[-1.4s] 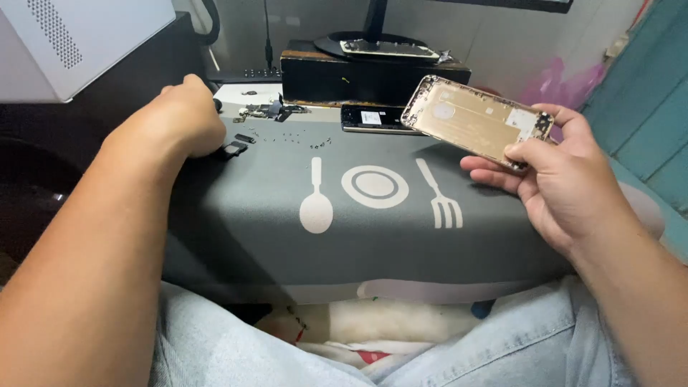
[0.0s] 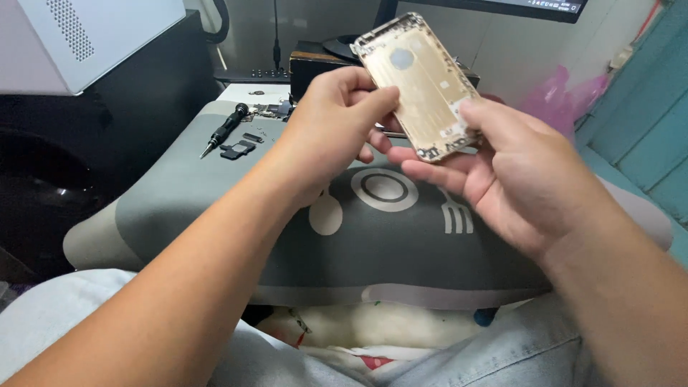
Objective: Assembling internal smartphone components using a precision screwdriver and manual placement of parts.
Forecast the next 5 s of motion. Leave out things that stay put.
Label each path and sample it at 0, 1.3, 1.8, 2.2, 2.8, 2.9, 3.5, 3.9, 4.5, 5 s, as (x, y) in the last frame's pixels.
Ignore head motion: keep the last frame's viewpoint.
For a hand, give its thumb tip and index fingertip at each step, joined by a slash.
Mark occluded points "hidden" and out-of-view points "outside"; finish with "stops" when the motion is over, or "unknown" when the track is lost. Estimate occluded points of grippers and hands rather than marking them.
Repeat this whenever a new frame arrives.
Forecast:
gold phone back housing: (417, 88) (422, 153) (412, 155) (411, 155) (421, 158) stops
black precision screwdriver: (225, 129) (256, 64) (275, 85) (348, 82) (391, 113) stops
left hand: (396, 94)/(402, 101) (261, 65)/(264, 74) (284, 87)/(282, 76) (348, 71)/(337, 67) (387, 106)/(376, 94) stops
right hand: (460, 107)/(424, 106) (460, 128)/(458, 107) (444, 150)/(434, 139) (442, 145)/(436, 137) (437, 147)/(440, 146) (438, 147)/(440, 146) (438, 145)/(442, 146) stops

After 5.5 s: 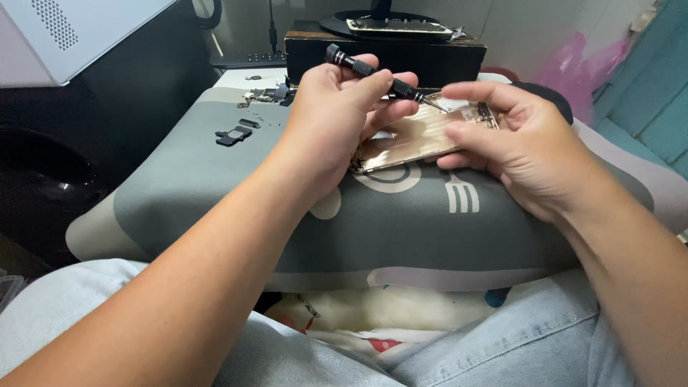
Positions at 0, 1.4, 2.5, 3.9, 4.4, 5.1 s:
gold phone back housing: (421, 133) (453, 106) (425, 137) (431, 143) (436, 148) (446, 152)
black precision screwdriver: (383, 80) (325, 99) (422, 75) (452, 92) (458, 95) (470, 65)
left hand: (383, 73)/(373, 68) (326, 108)/(306, 53) (439, 81)/(420, 13) (450, 65)/(478, 16) (469, 63)/(495, 17) (493, 72)/(503, 26)
right hand: (447, 131)/(440, 97) (492, 113)/(517, 81) (443, 123)/(446, 96) (451, 125)/(447, 93) (446, 124)/(433, 101) (442, 126)/(422, 102)

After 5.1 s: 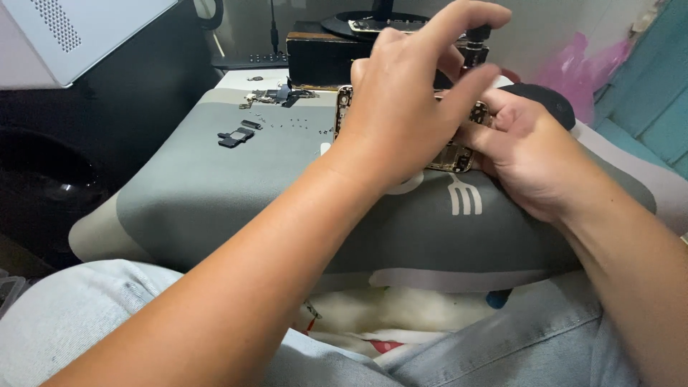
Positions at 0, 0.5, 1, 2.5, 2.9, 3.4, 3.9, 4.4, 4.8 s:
gold phone back housing: (446, 154) (446, 155) (445, 155) (439, 107) (436, 108) (452, 116) (470, 147) (472, 147) (464, 152)
black precision screwdriver: (471, 67) (472, 66) (471, 69) (237, 110) hidden hidden hidden hidden hidden
left hand: (494, 74)/(504, 28) (462, 80)/(508, 18) (460, 84)/(509, 21) (232, 107)/(236, 94) (284, 54)/(283, 49) (316, 62)/(313, 66) (254, 41)/(290, 42) (255, 84)/(292, 71) (262, 95)/(294, 95)
right hand: (443, 128)/(423, 103) (444, 134)/(428, 98) (438, 130)/(417, 87) (485, 108)/(478, 80) (470, 116)/(477, 81) (484, 97)/(493, 83) (474, 104)/(479, 82) (469, 98)/(466, 82) (471, 118)/(460, 88)

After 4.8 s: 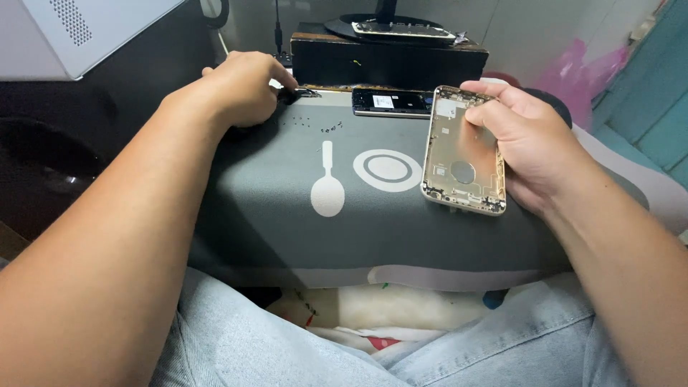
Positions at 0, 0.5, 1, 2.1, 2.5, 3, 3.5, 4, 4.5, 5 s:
gold phone back housing: (464, 151) (462, 150) (461, 149) (446, 167) (457, 174) (443, 153) (440, 158) (440, 162) (447, 169) (455, 169)
black charging port flex cable: (288, 94) (290, 96) (293, 93) (436, 103) (434, 113) (442, 115) (435, 102) (438, 106) (442, 108) (445, 108)
left hand: (267, 91)/(298, 92) (258, 91)/(290, 95) (266, 85)/(300, 101) (417, 93)/(423, 84) (419, 124)/(434, 108) (432, 126)/(429, 117) (423, 109)/(418, 104) (416, 112)/(417, 109) (422, 110)/(421, 107) (423, 121)/(427, 114)
right hand: (472, 117)/(462, 87) (471, 115)/(462, 87) (471, 112)/(464, 87) (448, 101)/(435, 117) (448, 108)/(440, 134) (440, 130)/(449, 64) (435, 138)/(428, 95) (449, 126)/(423, 103) (453, 110)/(428, 105) (461, 103)/(448, 103)

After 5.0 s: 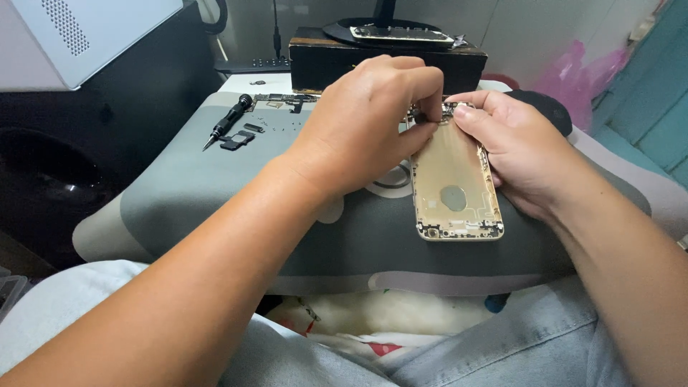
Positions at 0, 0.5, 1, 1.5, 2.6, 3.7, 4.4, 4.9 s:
gold phone back housing: (454, 173) (449, 178) (442, 184) (444, 186) (415, 157) (432, 173) (416, 175) (400, 146)
black charging port flex cable: (443, 113) (438, 114) (433, 118) (439, 119) (439, 101) (430, 118) (428, 117) (439, 109)
left hand: (421, 126)/(425, 119) (436, 106)/(435, 109) (429, 114)/(427, 117) (438, 113)/(438, 119) (447, 115)/(429, 90) (440, 90)/(430, 121) (413, 143)/(421, 102) (379, 131)/(399, 107)
right hand: (459, 107)/(447, 107) (453, 108)/(451, 99) (447, 115)/(445, 108) (465, 115)/(452, 112) (444, 134)/(448, 106) (444, 118)/(445, 110) (442, 124)/(447, 120) (448, 132)/(443, 139)

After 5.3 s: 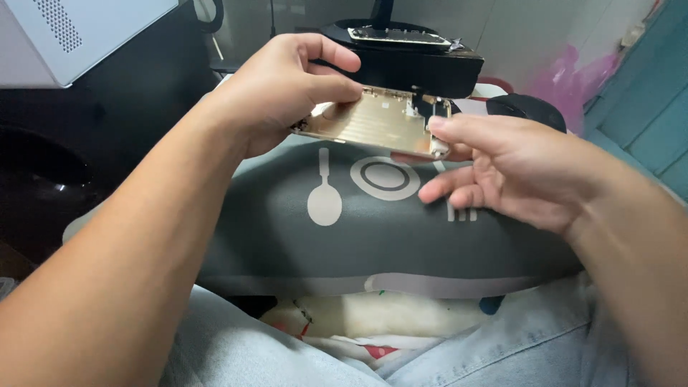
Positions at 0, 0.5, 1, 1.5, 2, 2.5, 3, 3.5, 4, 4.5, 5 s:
gold phone back housing: (374, 121) (389, 119) (416, 162) (413, 164) (423, 156) (413, 159) (410, 163) (400, 158) stops
black precision screwdriver: (224, 123) (224, 123) (224, 123) (224, 123) (224, 123) (224, 123) (224, 123) (231, 117) (224, 57) (233, 64) (226, 65)
black charging port flex cable: (428, 111) (434, 136) (441, 193) (440, 189) (437, 189) (433, 187) (430, 189) (424, 181) stops
left hand: (361, 94)/(358, 72) (351, 105)/(349, 69) (391, 126)/(396, 115) (311, 61)/(325, 60) (436, 210)/(426, 197) (419, 203)/(419, 202) (372, 136)/(377, 137) (231, 109)/(192, 113) (215, 35)/(224, 52) (227, 41)/(237, 56) (218, 45)/(226, 51)
right hand: (430, 126)/(414, 140) (440, 135)/(428, 159) (435, 210)/(432, 190) (433, 208)/(436, 197) (434, 205)/(443, 208) (437, 205)/(441, 202) (421, 202)/(425, 200) (414, 197)/(415, 197) (435, 106)/(433, 117) (469, 82)/(474, 108) (465, 97)/(464, 96)

